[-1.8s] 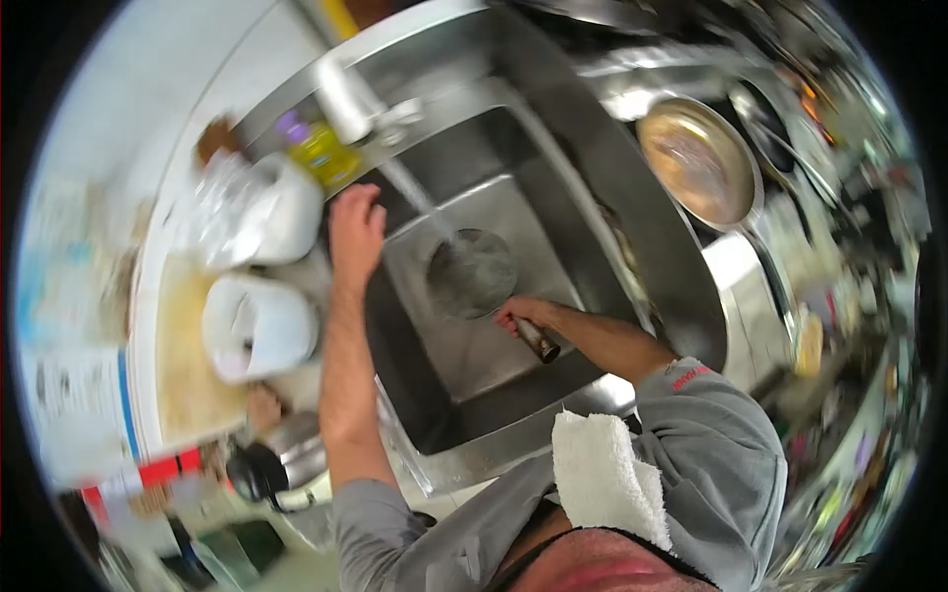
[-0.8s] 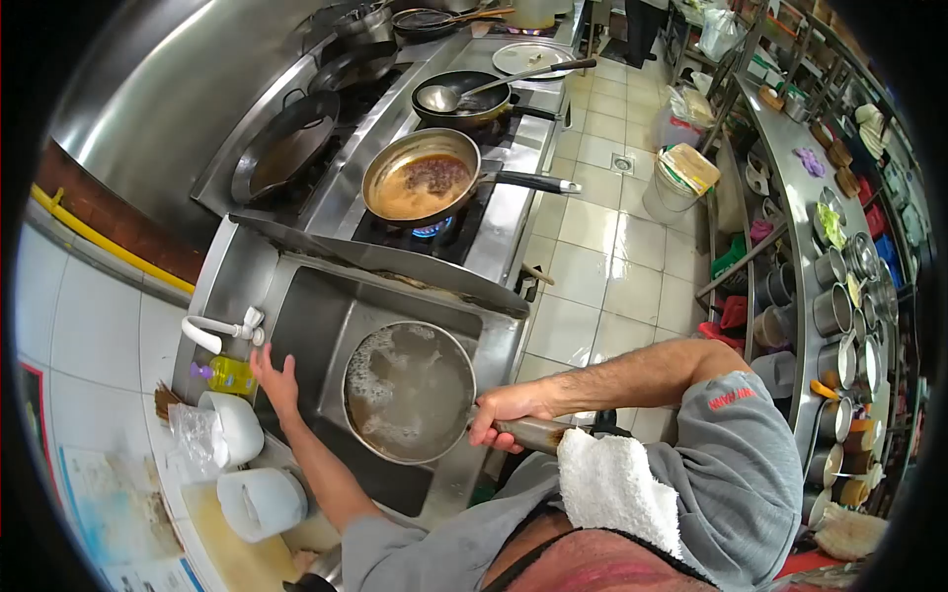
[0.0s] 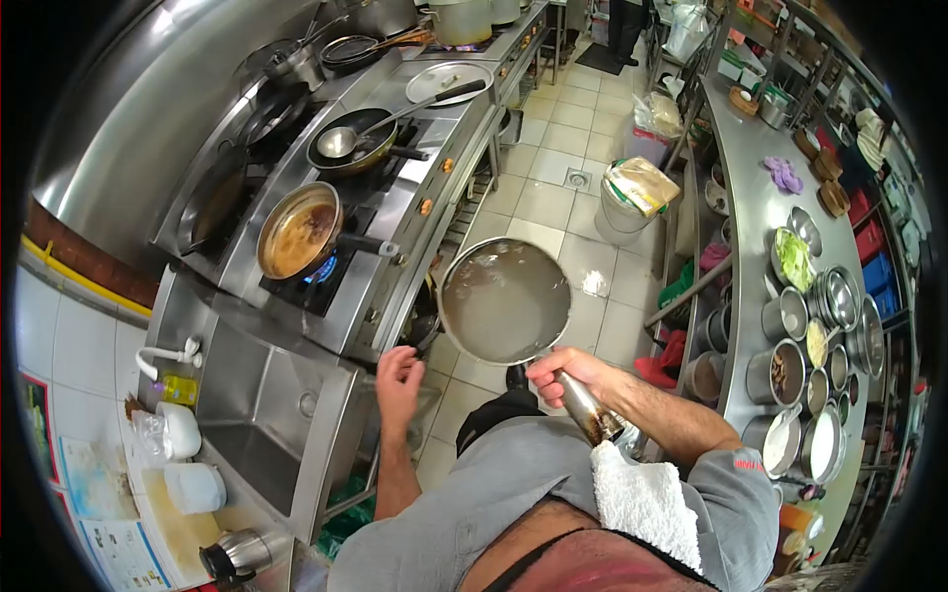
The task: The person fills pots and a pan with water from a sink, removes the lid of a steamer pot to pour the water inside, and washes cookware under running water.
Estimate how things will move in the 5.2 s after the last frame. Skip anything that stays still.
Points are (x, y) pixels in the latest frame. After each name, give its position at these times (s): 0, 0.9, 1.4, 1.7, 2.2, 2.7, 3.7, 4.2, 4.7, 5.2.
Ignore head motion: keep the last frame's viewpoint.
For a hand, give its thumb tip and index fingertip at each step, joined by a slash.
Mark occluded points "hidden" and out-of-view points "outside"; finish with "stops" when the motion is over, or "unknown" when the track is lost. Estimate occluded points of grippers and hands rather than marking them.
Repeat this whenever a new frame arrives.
metal saucepan with tubular handle: (505, 302) (618, 64) (589, 6) outside outside outside outside stops
left hand: (417, 364)/(411, 352) (547, 164)/(543, 163) (518, 139)/(518, 144) (542, 43)/(540, 45) outside outside outside stops
right hand: (530, 371)/(548, 375) (629, 83)/(637, 86) (597, 17)/(603, 18) outside outside outside outside outside stops

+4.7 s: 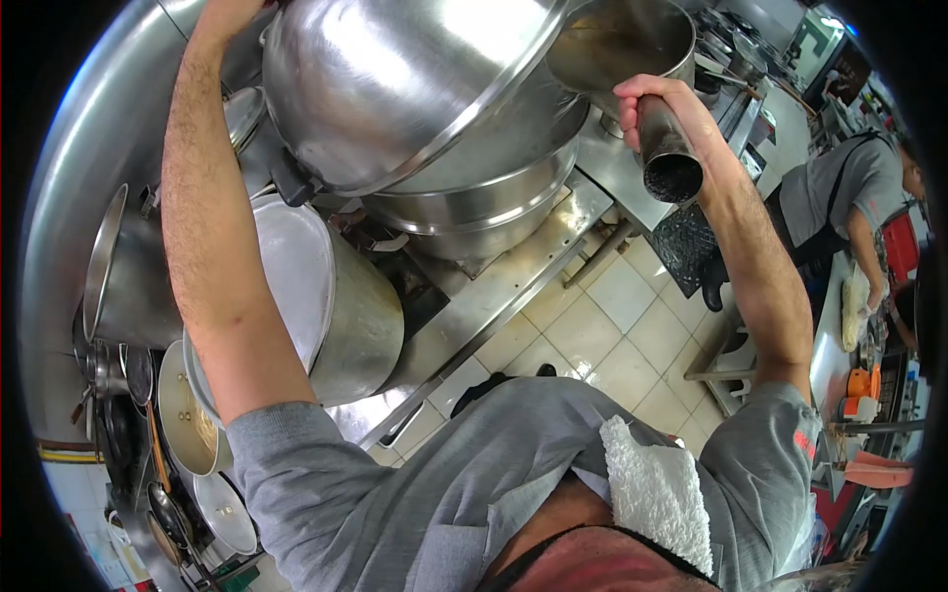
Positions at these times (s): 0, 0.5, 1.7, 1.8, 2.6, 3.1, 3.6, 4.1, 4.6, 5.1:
metal saucepan with tubular handle: (622, 52) (622, 54) (680, 98) (691, 151) (636, 299) (637, 306) (636, 305) (620, 318) (471, 441) outside
domed steel steamer lid: (410, 81) (405, 81) (465, 80) (469, 80) (449, 86) (469, 80) (467, 88) (481, 89) (330, 544) hidden
right hand: (623, 84)/(635, 95) (612, 103)/(624, 107) (662, 151)/(664, 160) (675, 187)/(677, 201) (637, 353)/(638, 356) (650, 352)/(652, 356) (648, 350)/(650, 353) (636, 357)/(637, 360) (506, 444)/(511, 440) outside

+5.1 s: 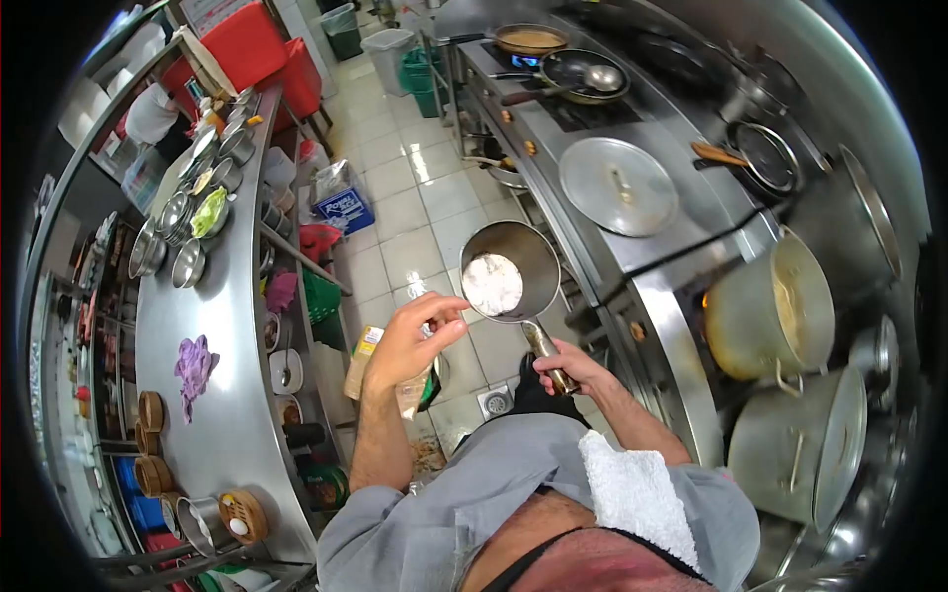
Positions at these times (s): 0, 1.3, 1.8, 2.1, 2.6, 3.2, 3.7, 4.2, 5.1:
metal saucepan with tubular handle: (510, 272) (396, 8) (475, 14) (502, 40) (511, 53) stops
frying pan with black handle: (530, 40) (530, 40) (530, 40) (530, 40) (530, 40) (526, 33) (519, 29) (509, 11) outside
left hand: (463, 328)/(467, 309) (385, 16)/(387, 19) (457, 9)/(456, 11) (480, 30)/(481, 32) (536, 14)/(536, 15) (548, 4)/(549, 7) (467, 14)/(471, 17) outside outside
right hand: (539, 365)/(539, 353) (469, 80)/(467, 88) (482, 83)/(480, 81) (483, 77)/(480, 74) (466, 38)/(475, 53) (469, 23)/(472, 29) (462, 22)/(464, 21) (451, 5)/(451, 5) outside

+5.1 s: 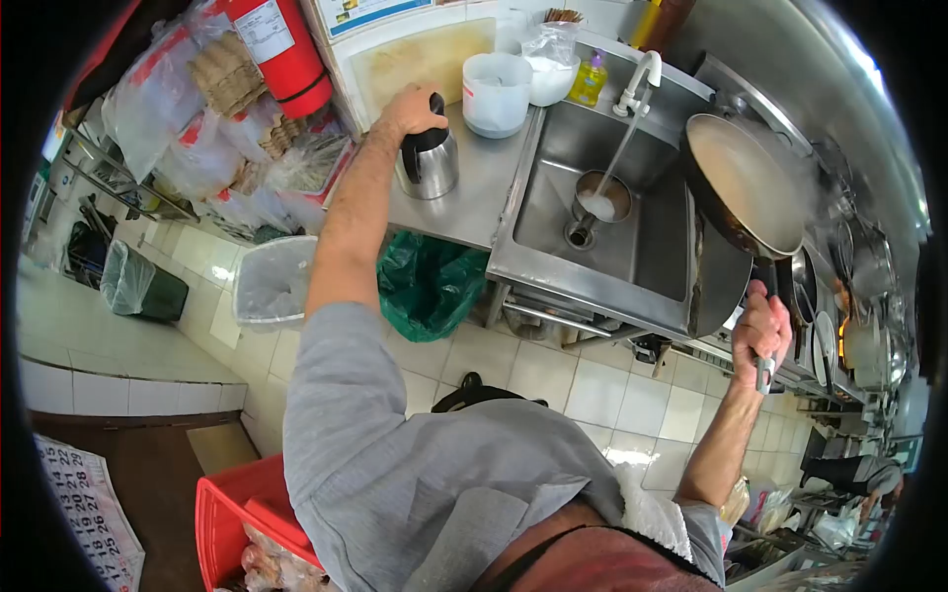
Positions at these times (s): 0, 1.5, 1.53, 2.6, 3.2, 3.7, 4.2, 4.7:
frying pan with black handle: (745, 186) (620, 128) (619, 127) (567, 79) (568, 69) (565, 61) (558, 58) (546, 57)
steel thermos jug: (428, 160) (469, 156) stops
black thermos lid with red button: (425, 112) (370, 174) stops
left hand: (443, 121)/(435, 87) (464, 167)/(439, 152) (465, 168)/(438, 150) (383, 282)/(365, 270) (387, 279)/(370, 267) stops
right hand: (776, 297)/(766, 286) (662, 263)/(650, 251) (661, 260)/(649, 248) (617, 182)/(594, 178) (617, 174)/(597, 169) (610, 167)/(599, 163) (598, 163)/(600, 160) (577, 179)/(586, 171)

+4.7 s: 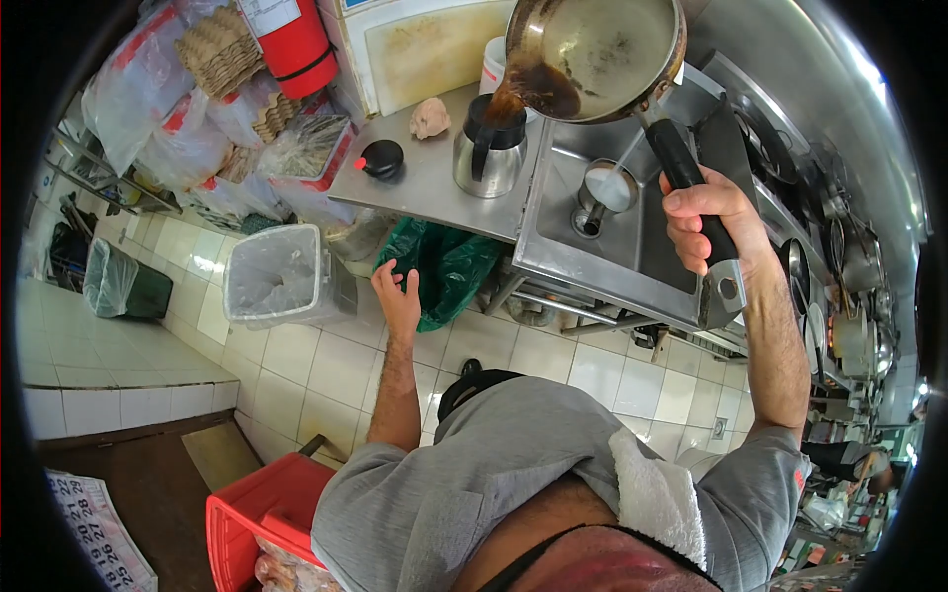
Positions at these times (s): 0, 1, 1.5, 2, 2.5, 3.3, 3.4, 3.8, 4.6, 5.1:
metal saucepan with tubular handle: (607, 188) (607, 188) (607, 188) (607, 188) (607, 188) (631, 186) (635, 182) (648, 171) (622, 168) (627, 150)
frying pan with black handle: (595, 52) (667, 99) (665, 161) (666, 160) (699, 208) (679, 229) (670, 232) (636, 225) (619, 231) (619, 231)
black thermos lid with red button: (381, 158) (381, 158) (381, 158) (381, 158) (381, 158) (381, 158) (381, 158) (381, 158) (385, 158) (504, 98)
left hand: (414, 272)/(395, 260) (433, 296)/(416, 282) (470, 324)/(456, 310) (444, 334)/(430, 318) (440, 273)/(427, 257) (612, 211)/(610, 197) (624, 206)/(621, 194) (571, 233)/(566, 220) (410, 163)/(391, 136) (538, 110)/(525, 65)
right hand: (674, 200)/(676, 190) (686, 267)/(686, 255) (664, 222)/(664, 226) (669, 229)/(670, 230) (679, 308)/(681, 304) (691, 284)/(694, 289) (688, 268)/(693, 273) (675, 266)/(678, 270) (587, 193)/(581, 200) (596, 188)/(602, 196)

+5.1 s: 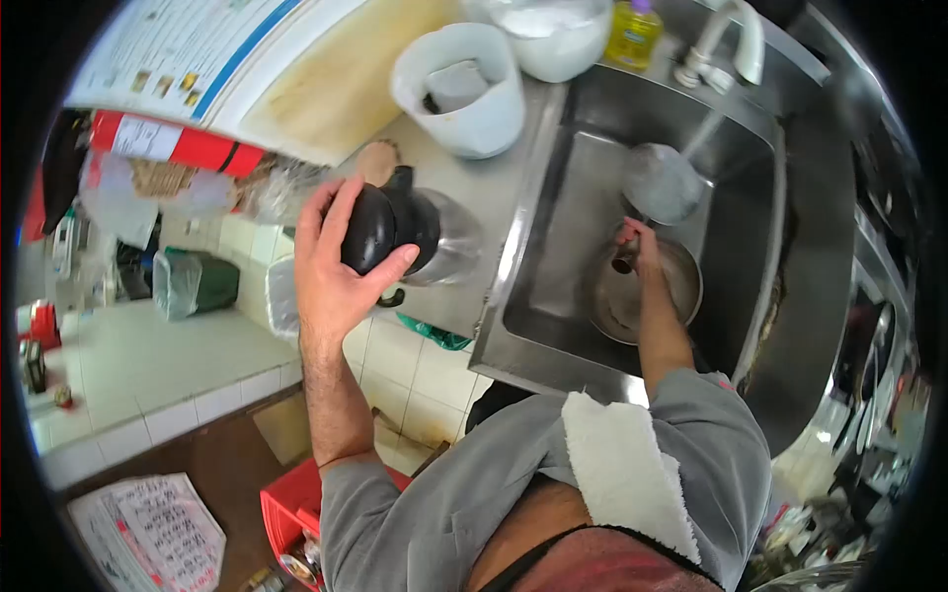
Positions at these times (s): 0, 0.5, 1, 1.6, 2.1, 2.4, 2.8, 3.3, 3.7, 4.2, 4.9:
metal saucepan with tubular handle: (661, 184) (686, 223) (782, 285) (811, 295) (716, 440) (630, 547) outside outside outside outside (822, 580)
frying pan with black handle: (646, 290) (646, 290) (643, 291) (617, 204) (623, 214) (623, 214) (623, 214) (623, 214) (623, 214) (623, 214) hidden
black thermos lid with red button: (364, 229) (385, 232) (386, 228) (386, 228) (374, 241) (381, 243) (373, 296) (404, 228) (528, 404) outside hidden
left hand: (406, 250)/(359, 181) (448, 277)/(427, 236) (697, 390)/(703, 388) (670, 332)/(675, 330) (401, 249)/(360, 207) (392, 263)/(376, 205) (408, 326)/(416, 256) (391, 245)/(415, 195) (566, 450)/(608, 411) (752, 532)/(759, 520) (719, 367)/(738, 371)
right hand: (627, 217)/(634, 228) (654, 270)/(664, 283) (717, 326)/(725, 337) (738, 331)/(743, 339) (708, 428)/(703, 422) (660, 500)/(658, 493) (612, 555)/(615, 548) (615, 569)/(617, 565) (641, 575)/(638, 575) outside/(707, 589) (784, 574)/(784, 572)

